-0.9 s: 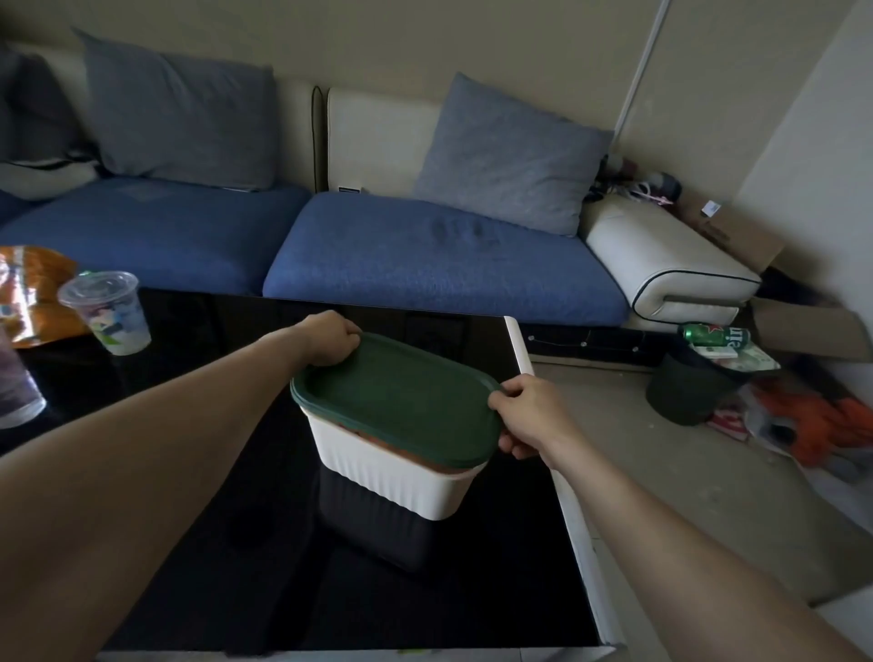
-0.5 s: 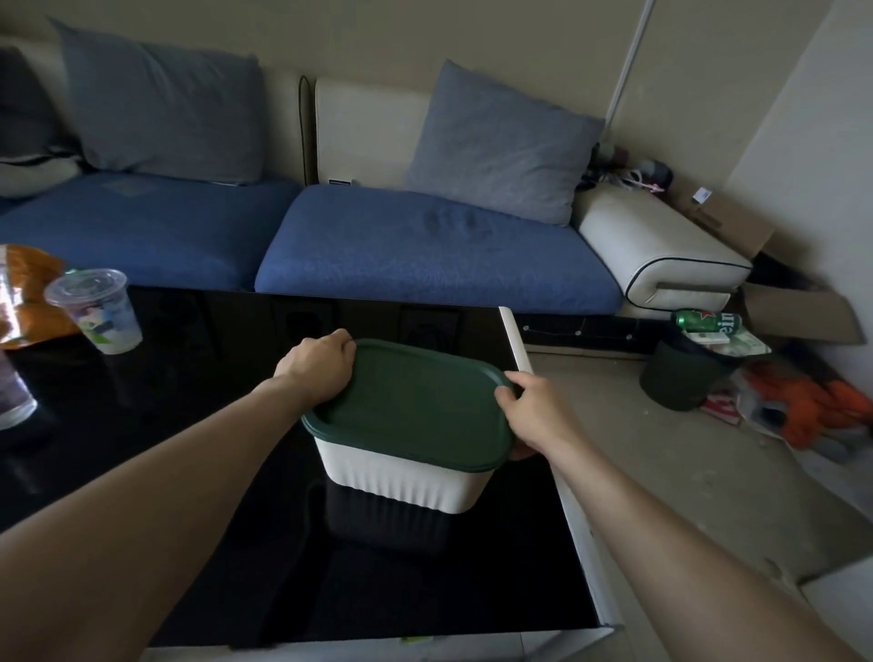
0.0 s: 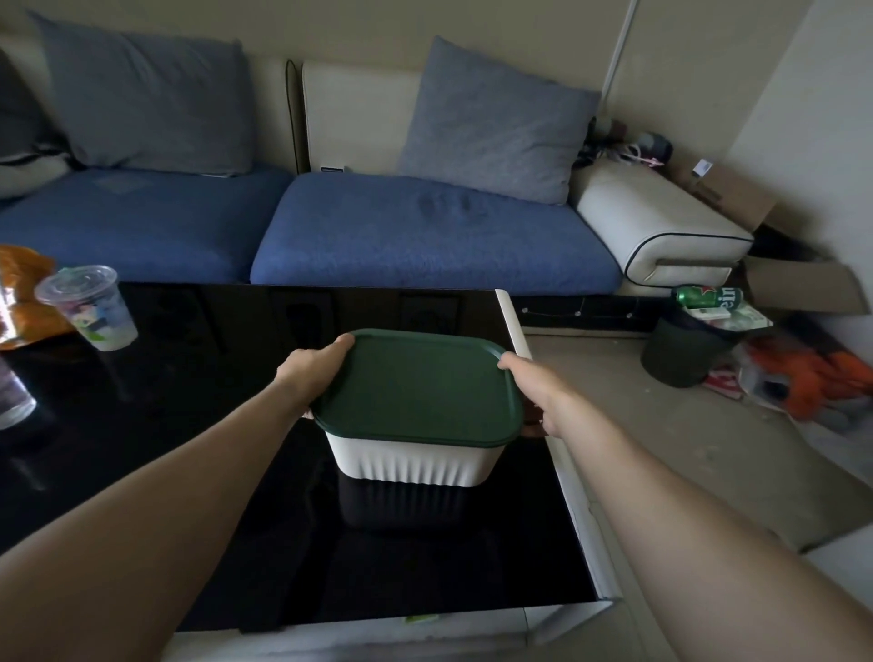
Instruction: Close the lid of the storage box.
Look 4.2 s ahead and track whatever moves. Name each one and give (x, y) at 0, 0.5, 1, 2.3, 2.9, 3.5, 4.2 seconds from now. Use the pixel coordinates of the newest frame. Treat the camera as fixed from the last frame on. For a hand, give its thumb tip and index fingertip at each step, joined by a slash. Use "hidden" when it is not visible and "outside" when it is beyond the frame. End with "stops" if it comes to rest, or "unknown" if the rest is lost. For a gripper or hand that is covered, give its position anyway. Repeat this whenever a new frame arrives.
dark green box lid: (417, 386) (421, 391) (429, 388) (426, 393) (419, 390) (420, 392) (434, 322)
white ribbed storage box: (413, 459) (418, 463) (423, 460) (422, 463) (422, 463) (422, 464) (438, 377)
left hand: (350, 333)/(336, 369) (365, 326)/(364, 368) (351, 334)/(336, 373) (426, 371)/(409, 329) (370, 329)/(362, 349) (342, 336)/(347, 347) (384, 297)/(377, 309)
right hand: (497, 367)/(492, 378) (495, 342)/(497, 372) (503, 336)/(509, 373) (426, 372)/(433, 340) (428, 373)/(438, 335) (438, 370)/(460, 339) (464, 294)/(482, 309)

